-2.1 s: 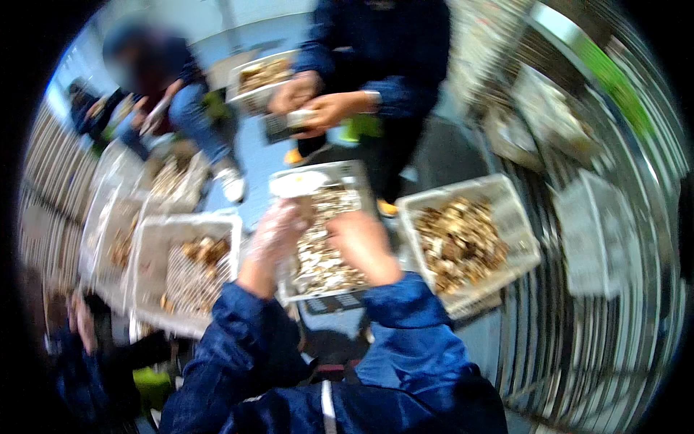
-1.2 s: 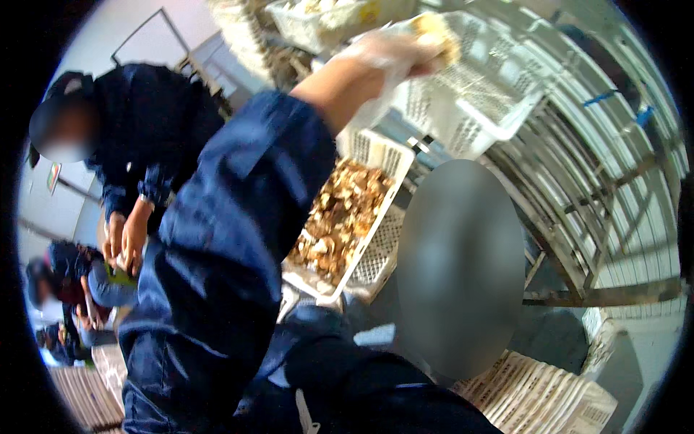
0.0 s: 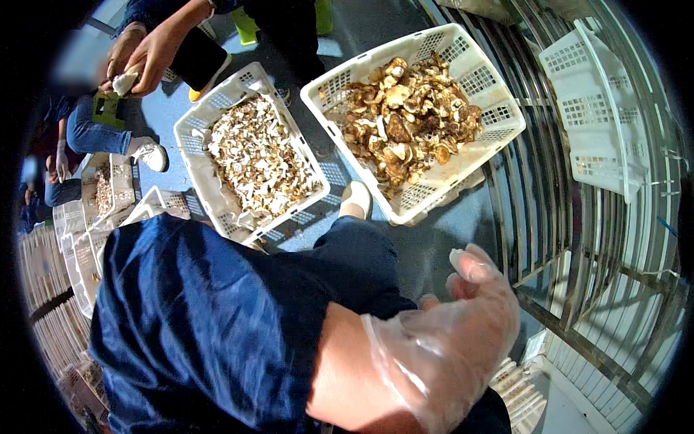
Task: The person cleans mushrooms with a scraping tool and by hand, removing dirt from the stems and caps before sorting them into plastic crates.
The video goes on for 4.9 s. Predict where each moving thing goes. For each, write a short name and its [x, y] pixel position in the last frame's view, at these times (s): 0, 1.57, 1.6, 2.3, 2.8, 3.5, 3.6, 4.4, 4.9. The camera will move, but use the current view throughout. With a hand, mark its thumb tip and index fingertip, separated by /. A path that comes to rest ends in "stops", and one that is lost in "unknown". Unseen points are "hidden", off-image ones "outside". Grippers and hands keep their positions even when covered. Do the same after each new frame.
handful of brown mushrooms: hidden hidden hidden hidden hidden hidden hidden [386, 158] [435, 141]
left hand: [374, 290]/[397, 277] [344, 121]/[344, 113] [349, 124]/[351, 114] [384, 166]/[382, 151] [363, 156]/[378, 143] [363, 177]/[369, 161] [365, 172]/[368, 158] [358, 162]/[369, 154] [426, 159]/[433, 141]
right hand: [230, 216]/[231, 215] [208, 273]/[204, 260] [208, 273]/[204, 260] [208, 284]/[201, 271] [212, 286]/[205, 273] [214, 287]/[206, 273] [213, 286]/[205, 273] [200, 290]/[193, 277] [203, 287]/[196, 277]

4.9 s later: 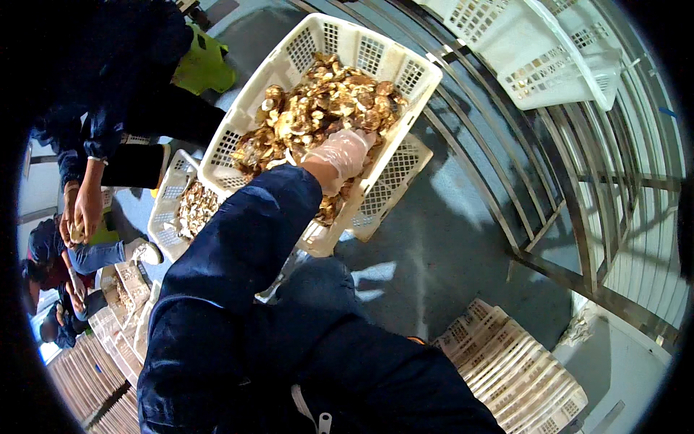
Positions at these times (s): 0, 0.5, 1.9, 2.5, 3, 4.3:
handful of brown mushrooms: [368, 141] [371, 143] [162, 209] [197, 355] hidden hidden
left hand: [364, 164]/[367, 141] [371, 161]/[365, 148] [146, 206]/[156, 185] [191, 357]/[189, 351] [126, 311]/[127, 298] [256, 135]/[279, 131]
right hand: [212, 347]/[206, 339] [215, 344]/[211, 338] [215, 319]/[219, 315] [214, 308]/[209, 302] [222, 306]/[225, 303] [239, 350]/[238, 344]

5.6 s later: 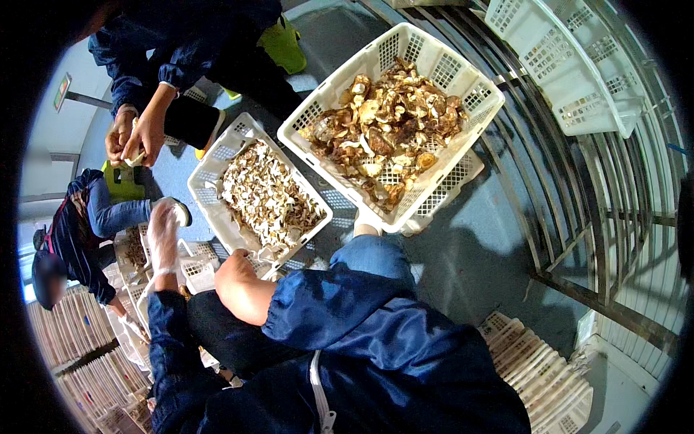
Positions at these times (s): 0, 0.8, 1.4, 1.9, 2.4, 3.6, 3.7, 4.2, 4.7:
large yellow-capped mushroom: [370, 111] [370, 111] [370, 111] [370, 111] [370, 111] [359, 93] [352, 92] [362, 115] [369, 146]
dark brown-capped mushroom: [359, 88] [356, 90] [325, 118] [195, 178] hidden hidden hidden hidden hidden
left hand: [176, 216]/[171, 205] [344, 89]/[344, 82] [302, 106]/[329, 98] [170, 172]/[183, 170] [166, 298]/[169, 296] [352, 108]/[366, 87] [343, 104]/[355, 85] [337, 117]/[342, 98] [358, 146]/[363, 130]
right hand: [248, 288]/[242, 278] [249, 311]/[249, 306] [268, 321]/[271, 318] [246, 307]/[250, 306] [261, 309]/[257, 305] [278, 299]/[277, 290] [276, 300]/[275, 290] [269, 306]/[268, 297] [256, 301]/[256, 294]

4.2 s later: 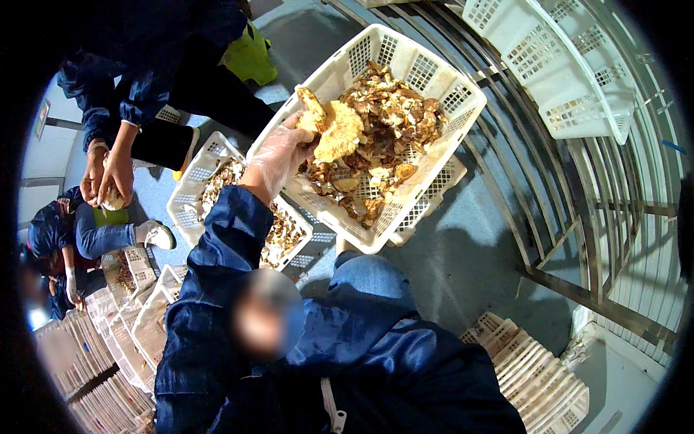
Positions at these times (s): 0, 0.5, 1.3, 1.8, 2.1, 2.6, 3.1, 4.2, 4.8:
large yellow-capped mushroom: [337, 130] [347, 161] [356, 184] [331, 160] [321, 157] [289, 168] [131, 276] [131, 314] [141, 315]
small metal scraping knife: hidden hidden hidden hidden hidden hidden [210, 337] hidden [158, 182]
left hand: [312, 133]/[317, 110] [336, 161]/[341, 142] [358, 175]/[344, 160] [305, 130]/[326, 128] [297, 137]/[313, 130] [292, 153]/[296, 137] [134, 233]/[142, 215] [154, 309]/[92, 272] [126, 284]/[140, 257]
right hand: [259, 327]/[257, 319] [247, 323]/[246, 315] [259, 337]/[258, 332] [272, 336]/[272, 333] [278, 334]/[279, 332] [264, 331]/[266, 331] [215, 341]/[209, 333] [190, 188]/[166, 190] [162, 184]/[163, 175]

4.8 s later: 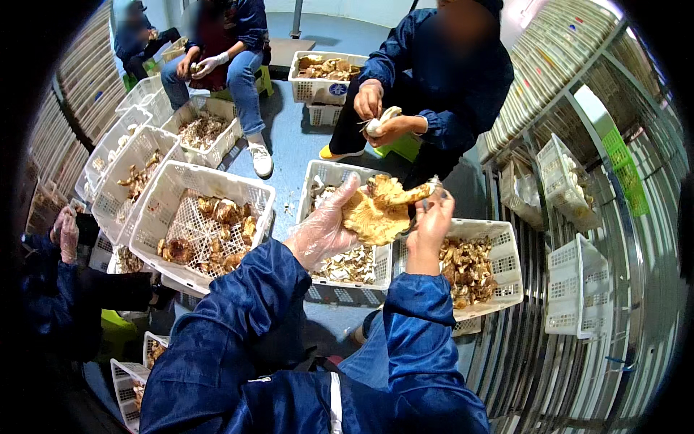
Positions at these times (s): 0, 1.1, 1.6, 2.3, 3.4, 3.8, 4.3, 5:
large yellow-capped mushroom: [377, 209] [366, 193] [373, 188] [369, 195] [364, 201] [355, 190] [353, 185] [367, 179]
small metal scraping knife: [432, 183] [389, 196] [395, 197] [394, 195] hidden hidden [385, 201] [384, 198]
strip of mushroom stem peel: hidden hidden hidden hidden [408, 186] [423, 188] hidden hidden
left hand: [349, 173]/[379, 184] [370, 174]/[367, 160] [380, 184]/[369, 158] [364, 173]/[370, 163] [360, 182]/[370, 174] [344, 163]/[358, 161] [346, 162]/[351, 154] [374, 194]/[368, 160]
right hand: [437, 189]/[435, 185] [380, 192]/[383, 190] [380, 191]/[383, 191] [380, 190]/[384, 188] [429, 182]/[431, 183] [423, 191]/[422, 193] [376, 201]/[381, 200] [374, 191]/[376, 189]

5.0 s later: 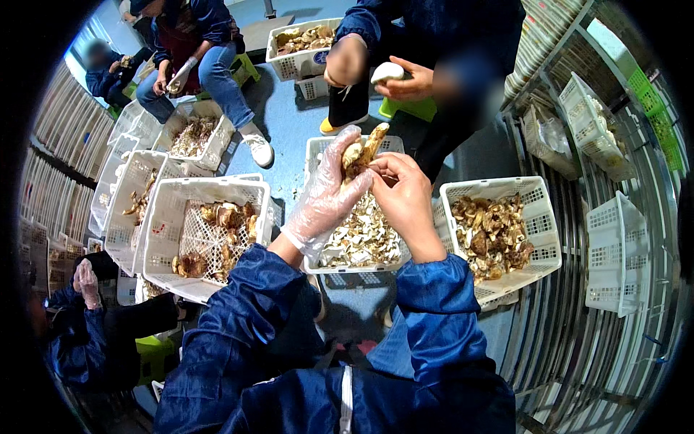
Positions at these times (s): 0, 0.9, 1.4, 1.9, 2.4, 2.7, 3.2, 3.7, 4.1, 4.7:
large yellow-capped mushroom: [358, 158] [361, 162] [364, 163] [361, 184] [344, 166] [353, 161] [365, 170] [358, 183] [367, 196] [379, 191]
small metal scraping knife: [384, 177] [389, 179] [392, 174] [395, 180] [397, 185] [401, 175] [413, 161] [426, 145] [436, 132] [452, 134]
left hand: [369, 176]/[355, 134] [360, 189]/[356, 137] [365, 190]/[361, 140] [363, 181]/[362, 143] [350, 166]/[339, 130] [355, 186]/[349, 135] [367, 192]/[366, 144] [341, 157]/[358, 144] [346, 150]/[381, 159] [331, 156]/[377, 143]
right hand: [370, 171]/[373, 167] [377, 174]/[380, 169] [380, 171]/[383, 166] [439, 149]/[441, 149] [405, 177]/[409, 177] [386, 173]/[389, 170] [405, 157]/[411, 159] [442, 162]/[441, 161] [437, 151]/[435, 148] [442, 143]/[444, 144]

